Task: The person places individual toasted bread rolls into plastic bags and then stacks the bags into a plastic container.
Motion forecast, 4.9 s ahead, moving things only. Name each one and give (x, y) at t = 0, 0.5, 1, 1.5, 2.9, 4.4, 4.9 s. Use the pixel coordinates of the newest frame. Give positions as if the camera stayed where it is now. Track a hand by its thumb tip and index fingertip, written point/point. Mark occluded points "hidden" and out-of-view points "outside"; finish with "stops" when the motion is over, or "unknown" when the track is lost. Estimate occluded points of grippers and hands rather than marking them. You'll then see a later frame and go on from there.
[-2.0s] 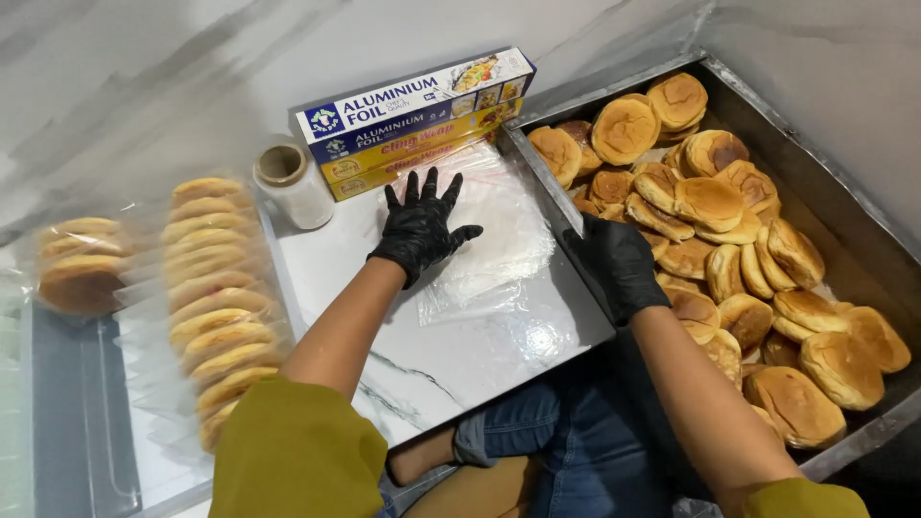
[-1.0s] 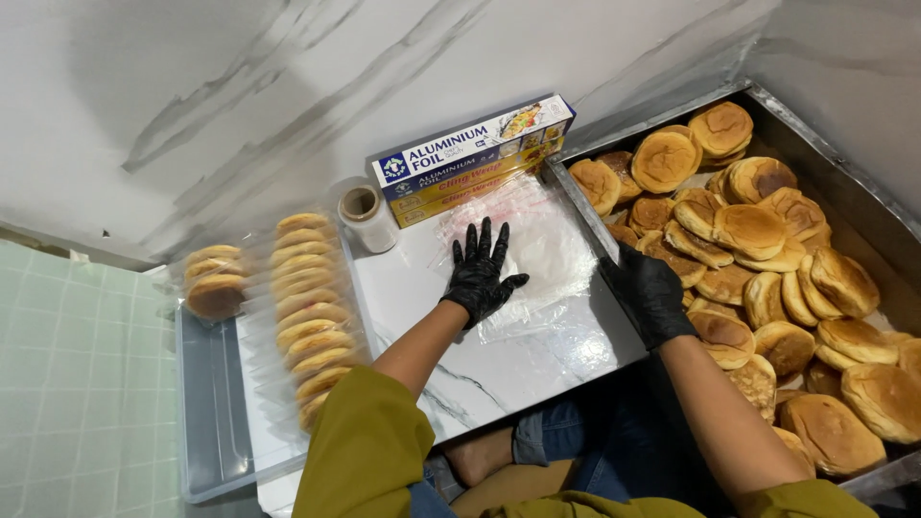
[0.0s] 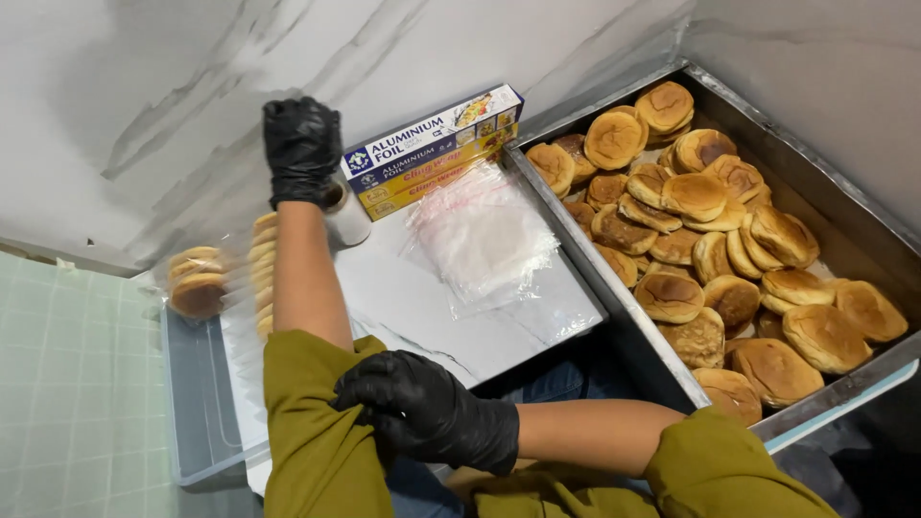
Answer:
clear plastic bag: (489, 248) (489, 248) (489, 248) (489, 248) (463, 263) (459, 279) (467, 266)
left hand: (338, 114)/(325, 119) (173, 120)/(200, 99) (472, 221)/(454, 195) (479, 250)/(476, 222) (454, 234)/(446, 223) (444, 247)/(439, 248) (461, 264)/(448, 261)
right hand: (384, 417)/(346, 400) (452, 515)/(415, 511) (441, 343)/(422, 342) (530, 212)/(523, 205) (489, 225)/(484, 224) (486, 228)/(485, 227) (502, 221)/(502, 213)

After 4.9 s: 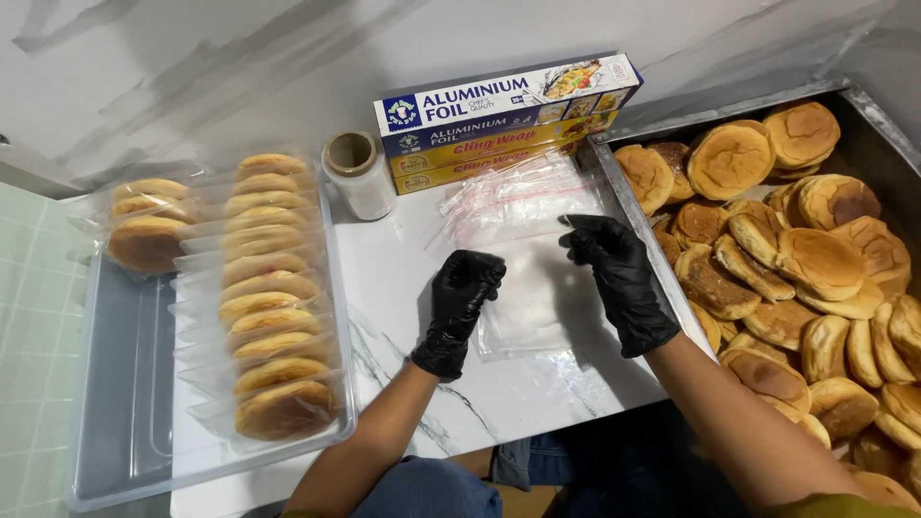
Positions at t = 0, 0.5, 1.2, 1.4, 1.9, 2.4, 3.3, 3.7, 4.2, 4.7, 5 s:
clear plastic bag: (530, 291) (541, 279) (530, 291) (531, 291) (528, 300) (534, 324) (541, 336) (548, 344) (545, 342) (553, 338) (559, 327)
toasted bread roll: (909, 331) (909, 331) (909, 331) (909, 331) (909, 331) (909, 331) (909, 331) (909, 331) (909, 331) (914, 337) outside
left hand: (509, 271)/(493, 264) (504, 277)/(519, 254) (495, 269)/(481, 245) (500, 270)/(486, 246) (509, 275)/(487, 259) (510, 274)/(504, 269) (489, 276)/(488, 274) (494, 283)/(491, 281) (505, 283)/(513, 281) (501, 269)/(525, 271) (518, 279)/(516, 230)
right hand: (576, 231)/(577, 220) (498, 318)/(520, 223) (567, 252)/(544, 228) (564, 241)/(558, 229) (554, 248)/(551, 245) (576, 234)/(574, 230) (582, 243)/(576, 250) (585, 240)/(580, 249) (756, 199)/(757, 187) outside outside

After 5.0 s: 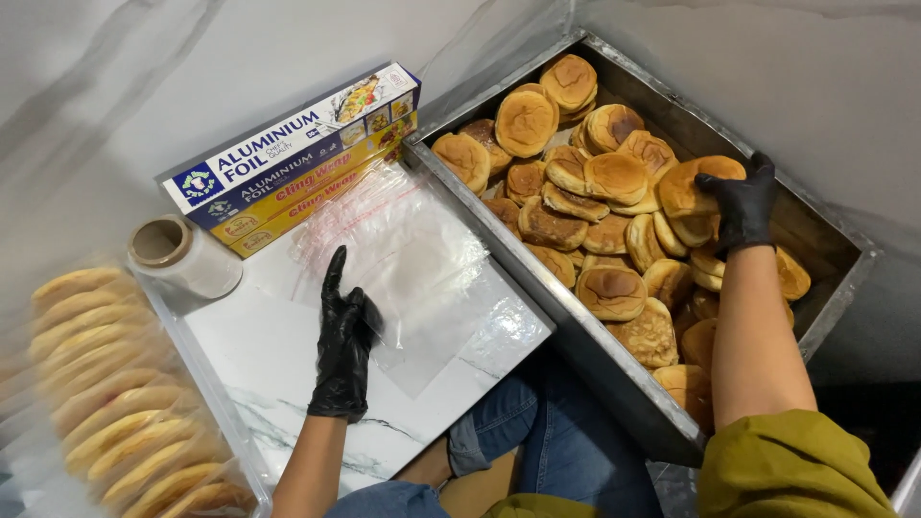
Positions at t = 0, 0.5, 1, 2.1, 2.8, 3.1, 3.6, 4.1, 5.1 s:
clear plastic bag: (424, 324) (432, 354) (437, 353) (403, 368) (409, 365) (411, 371) (412, 367) (387, 371) (402, 360)
toasted bread roll: (699, 189) (604, 142) (389, 252) (342, 287) (344, 286) (342, 290) (348, 288) (346, 300) (372, 236)
left hand: (364, 298)/(345, 253) (372, 303)/(377, 286) (402, 314)/(387, 282) (360, 317)/(357, 311) (362, 317)/(356, 307) (364, 319)/(358, 313) (366, 319)/(359, 313) (304, 323)/(333, 313) (371, 320)/(347, 294)
right hand: (704, 180)/(754, 153) (609, 129)/(624, 121) (401, 242)/(415, 227) (353, 318)/(332, 246) (355, 313)/(332, 246) (350, 367)/(312, 296) (357, 306)/(346, 230) (347, 316)/(352, 291) (372, 251)/(383, 227)

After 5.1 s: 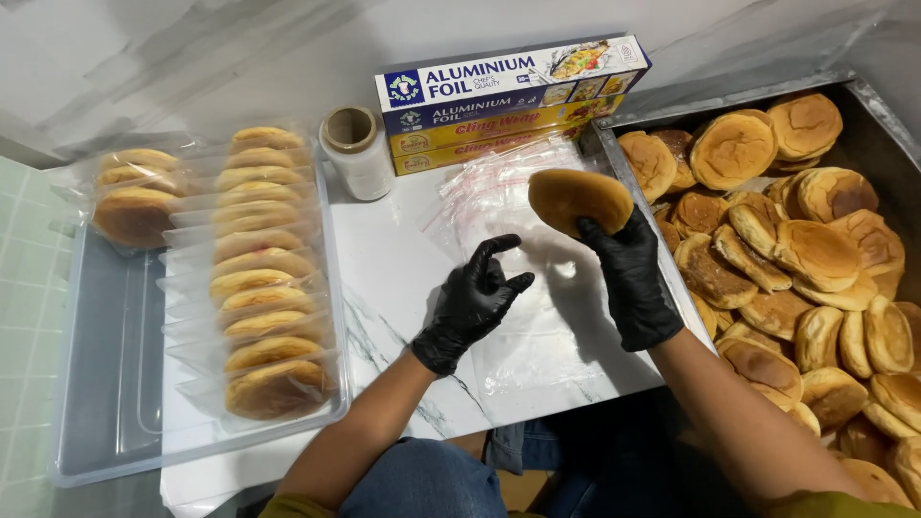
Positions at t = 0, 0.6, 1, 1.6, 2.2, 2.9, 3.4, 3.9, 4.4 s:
clear plastic bag: (540, 331) (546, 345) (546, 336) (548, 339) (548, 325) (547, 326) (551, 316) stops
toasted bread roll: (578, 203) (594, 198) (576, 211) (548, 235) (552, 242) (549, 248) (553, 258) (548, 280) (549, 281)
left hand: (529, 280)/(514, 246) (516, 282)/(523, 288) (527, 278)/(534, 277) (526, 279)/(532, 277) (497, 262)/(502, 259) (509, 264)/(516, 259) (498, 265)/(494, 247) (496, 259)/(495, 248) (498, 251)/(502, 255)
right hand: (571, 217)/(591, 198) (592, 209)/(613, 172) (596, 214)/(606, 172) (570, 232)/(564, 201) (567, 248)/(568, 213) (548, 278)/(551, 215) (559, 261)/(556, 222) (556, 268)/(546, 245) (557, 277)/(549, 246)

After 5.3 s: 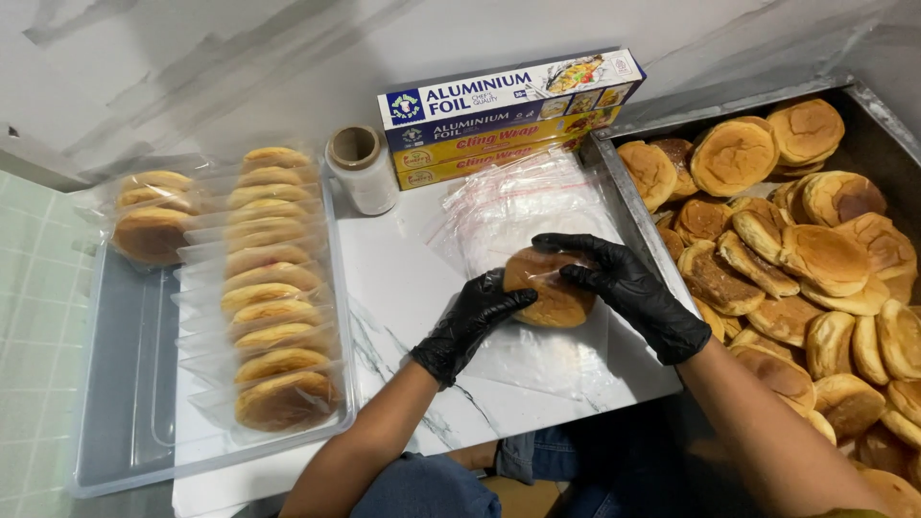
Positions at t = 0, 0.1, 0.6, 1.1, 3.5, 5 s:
toasted bread roll: (550, 286) (549, 284) (557, 278) (554, 282) (549, 309) (549, 293)
left hand: (536, 297)/(526, 277) (539, 297)/(526, 277) (553, 297)/(542, 278) (539, 304)/(536, 284) (541, 307)/(538, 284) (536, 327)/(531, 289)
right hand: (555, 272)/(546, 240) (548, 284)/(547, 232) (563, 261)/(564, 223) (559, 259)/(560, 230) unknown

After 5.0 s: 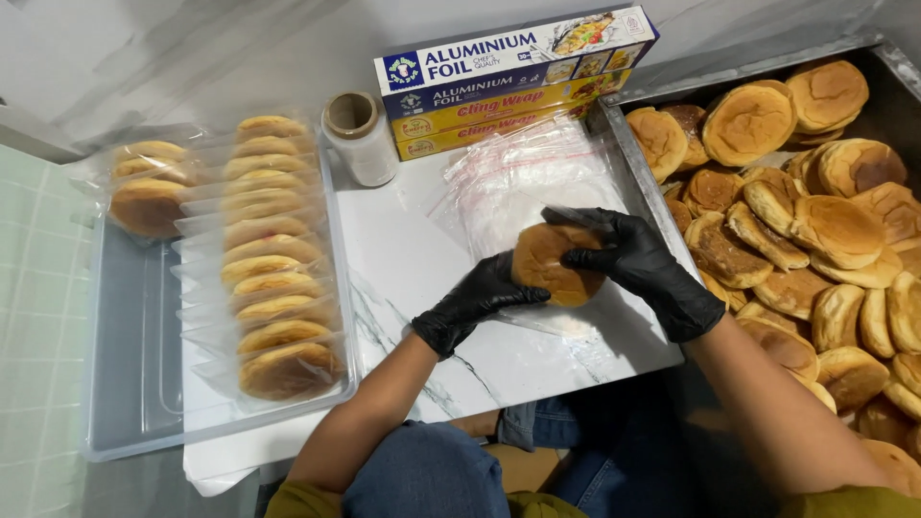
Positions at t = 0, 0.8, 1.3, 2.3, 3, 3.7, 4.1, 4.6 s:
clear plastic bag: (555, 273) (552, 281) (549, 270) (535, 245) (565, 220) (542, 254) (540, 247) (542, 241)
toasted bread roll: (558, 263) (552, 282) (545, 278) (531, 253) (561, 236) (542, 249) (541, 244) (544, 241)
left hand: (544, 298)/(540, 259) (544, 299)/(539, 260) (534, 289)/(527, 245) (526, 268)/(505, 220) (528, 267)/(511, 204) (491, 225)/(506, 195) (501, 211)/(510, 199) (496, 213)/(488, 204)
right hand: (546, 263)/(550, 216) (548, 267)/(547, 248) (569, 231)/(577, 224) (576, 215)/(561, 182) (571, 199)/(571, 180) (588, 240)/(569, 211) (579, 235)/(568, 206) (584, 194)/(588, 189)

